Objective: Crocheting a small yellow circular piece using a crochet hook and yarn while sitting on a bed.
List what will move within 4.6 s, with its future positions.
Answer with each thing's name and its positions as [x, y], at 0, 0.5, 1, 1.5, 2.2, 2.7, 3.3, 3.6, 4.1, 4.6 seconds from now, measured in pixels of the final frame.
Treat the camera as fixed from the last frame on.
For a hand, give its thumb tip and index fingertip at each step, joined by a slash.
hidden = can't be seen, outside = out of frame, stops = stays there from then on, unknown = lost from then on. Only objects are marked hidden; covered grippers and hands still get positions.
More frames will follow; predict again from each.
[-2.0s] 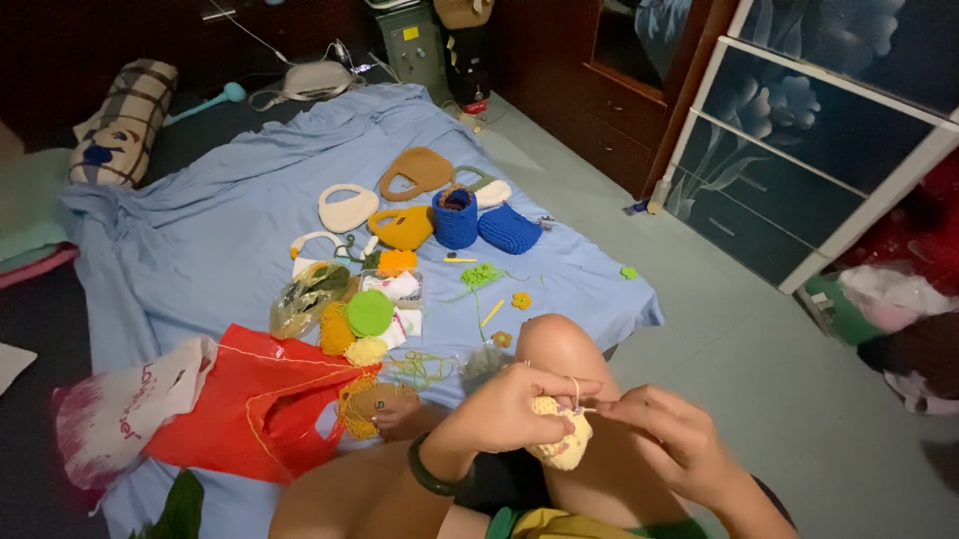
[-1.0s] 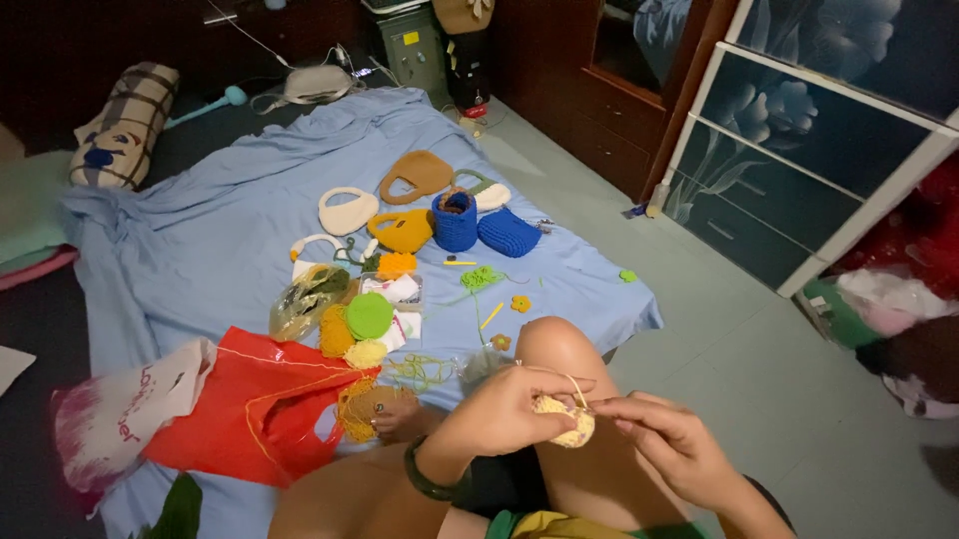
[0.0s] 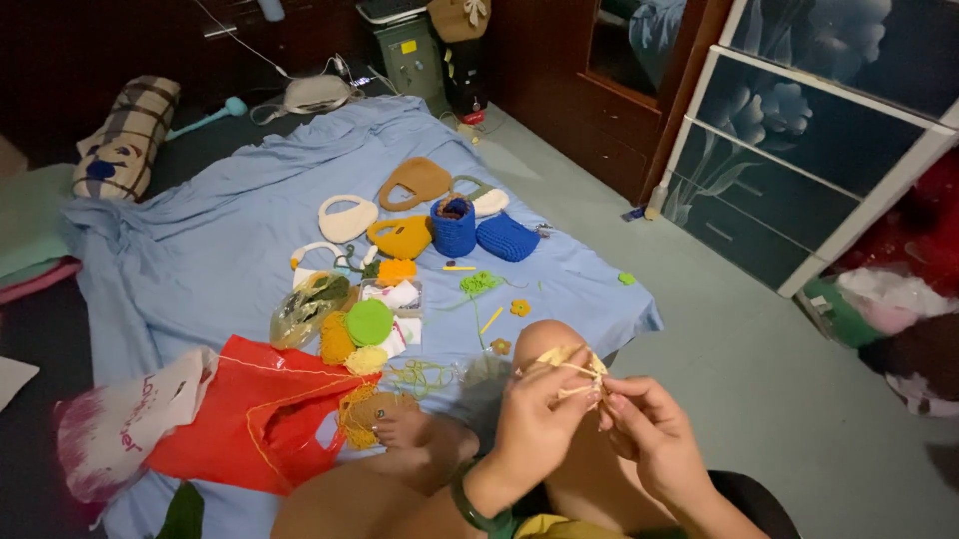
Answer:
pale yellow crochet piece: [572, 374] [566, 400] [554, 363] [563, 434] [558, 450] [569, 429] [558, 418] [568, 431] [568, 431] [562, 425]
crochet hook with yellow handle: [607, 392] [602, 399] [606, 395] [598, 410] [608, 429] [604, 418] stops
left hand: [589, 391]/[597, 392] [565, 398]/[580, 394] [578, 392]/[599, 365] [570, 428]/[556, 422] [562, 437]/[602, 410] [576, 426]/[596, 396] [555, 419]/[570, 423] [566, 422]/[584, 415] [574, 422]/[585, 414] [564, 420]/[588, 405]
right hand: [617, 403]/[603, 388] [640, 419]/[600, 396] [617, 409]/[594, 387] [621, 426]/[601, 411] [630, 432]/[610, 430] [617, 424]/[586, 410] [637, 434]/[587, 415] [633, 424]/[591, 411] [636, 425]/[593, 412] [644, 434]/[592, 419]

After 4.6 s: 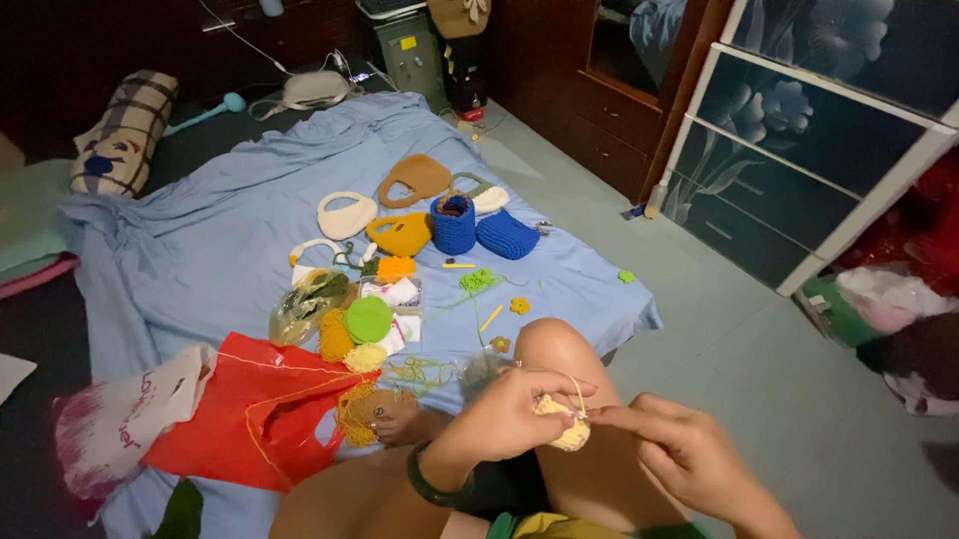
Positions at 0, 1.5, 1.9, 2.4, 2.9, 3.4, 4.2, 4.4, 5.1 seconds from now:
pale yellow crochet piece: [563, 424] [569, 402] [559, 355] [569, 413] [559, 439] [572, 430] [561, 415] [556, 384] [581, 385]
crochet hook with yellow handle: [599, 419] [610, 406] [604, 385] [603, 405] [594, 420] [606, 418] [595, 418] [597, 407] [604, 393]
left hand: [565, 419]/[589, 403] [566, 400]/[588, 386] [567, 387]/[578, 390] [574, 404]/[563, 410] [554, 429]/[555, 429] [577, 426]/[561, 419] [559, 415]/[578, 416] [564, 404]/[573, 416] [583, 390]/[582, 392]
right hand: [645, 432]/[593, 417] [633, 416]/[594, 394] [619, 402]/[594, 380] [625, 419]/[600, 400] [631, 427]/[602, 421] [619, 423]/[595, 412] [641, 429]/[590, 412] [638, 427]/[593, 405] [618, 408]/[600, 390]

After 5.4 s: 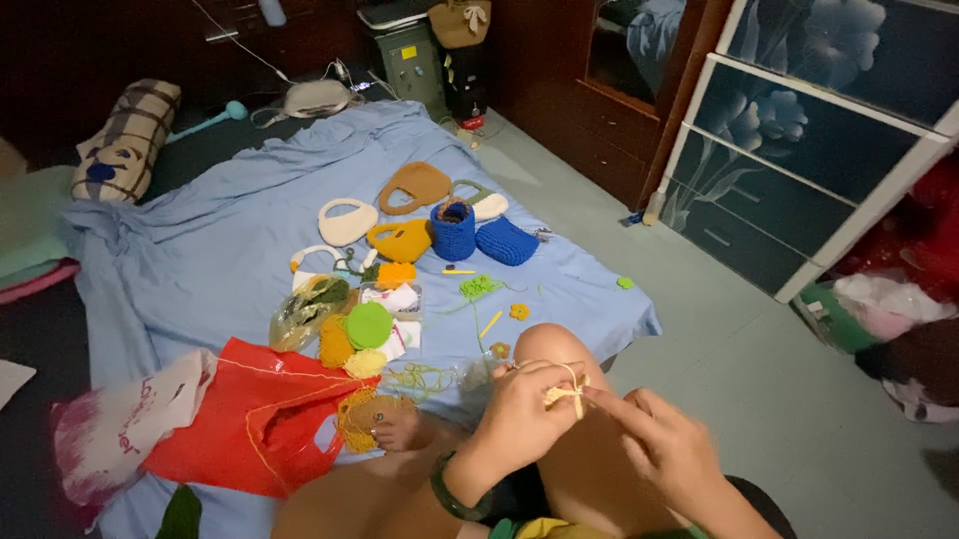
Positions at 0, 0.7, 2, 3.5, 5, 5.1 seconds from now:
pale yellow crochet piece: [565, 397] [569, 369] [570, 435] [565, 361] [568, 414] [564, 422]
crochet hook with yellow handle: [595, 398] [618, 394] [604, 422] [608, 395] [602, 406] [599, 408]
left hand: [564, 399]/[568, 402] [592, 395]/[600, 356] [573, 432]/[562, 423] [584, 392]/[592, 359] [570, 414]/[560, 412] [562, 422]/[560, 417]
right hand: [635, 428]/[593, 397] [617, 408]/[604, 389] [617, 429]/[594, 414] [613, 405]/[601, 391] [629, 422]/[598, 407] [638, 423]/[601, 411]

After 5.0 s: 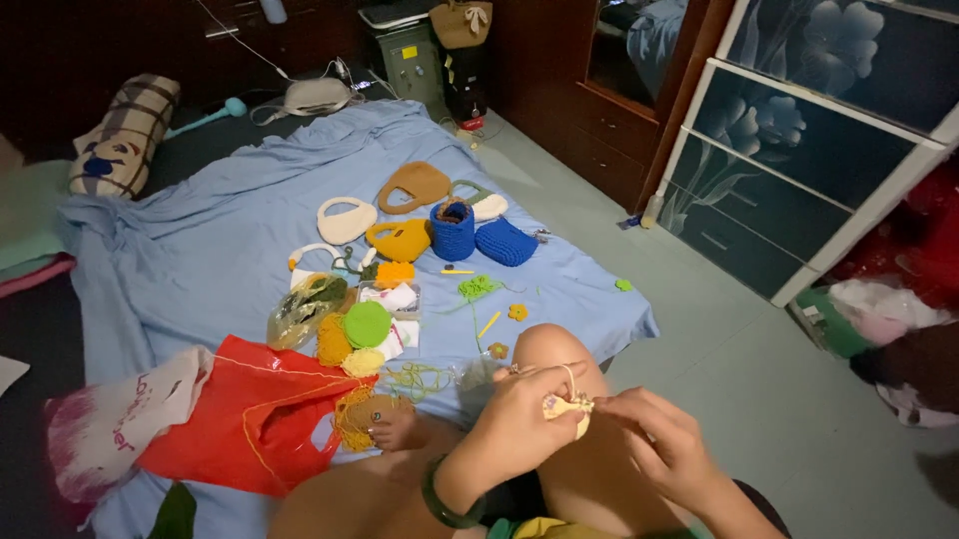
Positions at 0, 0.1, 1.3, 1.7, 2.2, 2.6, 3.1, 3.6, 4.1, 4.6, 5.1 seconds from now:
pale yellow crochet piece: [568, 413] [565, 421] [566, 416] [559, 391] [545, 356] [558, 353] [575, 376] [571, 388] [569, 358] [569, 385] [578, 414]
crochet hook with yellow handle: [602, 406] [599, 408] [604, 415] [595, 415] [600, 395] [601, 387] [600, 393] [608, 400] [620, 393] [607, 397] [616, 411]
left hand: [570, 414]/[561, 411] [563, 421]/[561, 417] [561, 419]/[588, 401] [561, 411]/[573, 416] [569, 389]/[581, 388] [580, 378]/[586, 353] [574, 386]/[571, 392] [567, 399]/[592, 387] [585, 395]/[605, 364] [586, 401]/[593, 389] [597, 403]/[595, 404]
right hand: [629, 422]/[598, 407] [637, 423]/[601, 411] [629, 426]/[593, 411] [641, 432]/[590, 409] [615, 415]/[588, 391] [609, 397]/[592, 376] [624, 406]/[599, 386] [633, 415]/[600, 393] [622, 404]/[604, 386] [627, 413]/[598, 392] [628, 414]/[605, 396]

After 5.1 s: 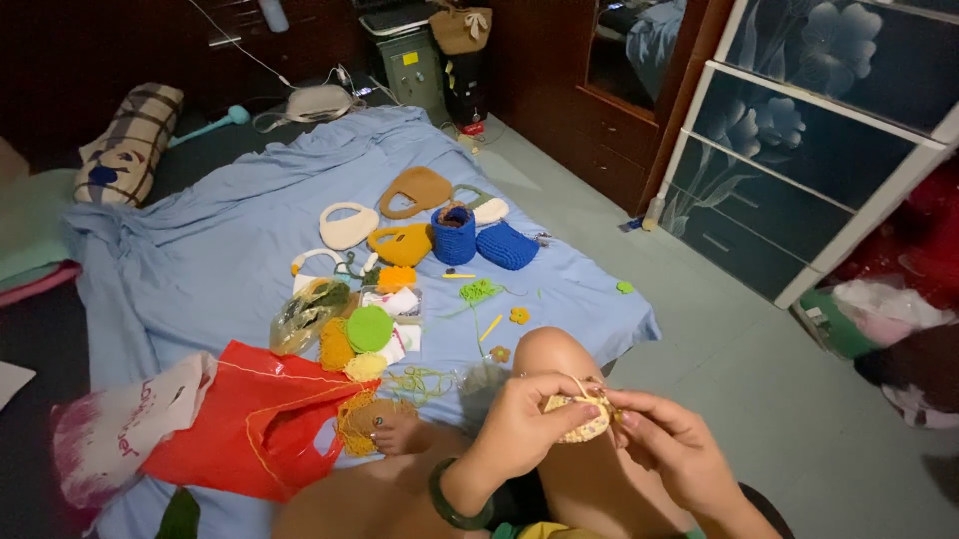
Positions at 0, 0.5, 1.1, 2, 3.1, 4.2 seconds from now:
pale yellow crochet piece: [577, 418] [576, 419] [570, 428] [569, 390] [585, 423] [575, 435]
left hand: [597, 407]/[594, 408] [588, 392]/[582, 404] [585, 401]/[574, 410] [579, 418]/[581, 407] [588, 414]/[604, 358] [598, 420]/[562, 322]
right hand: [628, 417]/[605, 399] [626, 429]/[598, 400] [634, 431]/[594, 414] [616, 427]/[588, 388] [619, 422]/[589, 408] [622, 430]/[608, 401]

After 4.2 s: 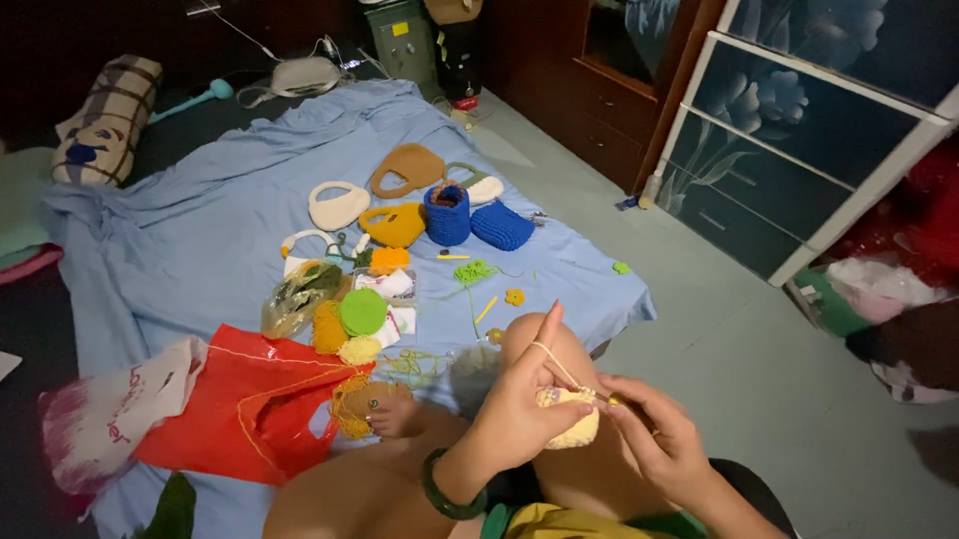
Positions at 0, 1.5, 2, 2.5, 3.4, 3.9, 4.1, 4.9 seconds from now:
pale yellow crochet piece: [568, 418] [566, 436] [564, 405] [544, 358] [564, 393] [564, 405] [553, 356] [562, 433]
crochet hook with yellow handle: [611, 401] [596, 418] [598, 407] [596, 395] [601, 392] [597, 406] [604, 386] [597, 407]
left hand: [591, 403]/[555, 304] [581, 426]/[594, 343] [567, 404]/[575, 399] [561, 397]/[599, 348] [565, 391]/[545, 400] [564, 402]/[570, 399] [582, 391]/[602, 348] [564, 427]/[564, 425]
right hand: [615, 412]/[601, 383] [611, 424]/[581, 407] [633, 421]/[590, 402] [633, 416]/[591, 392] [637, 411]/[594, 389] [616, 412]/[582, 389] [612, 397]/[593, 379] [634, 416]/[603, 408]

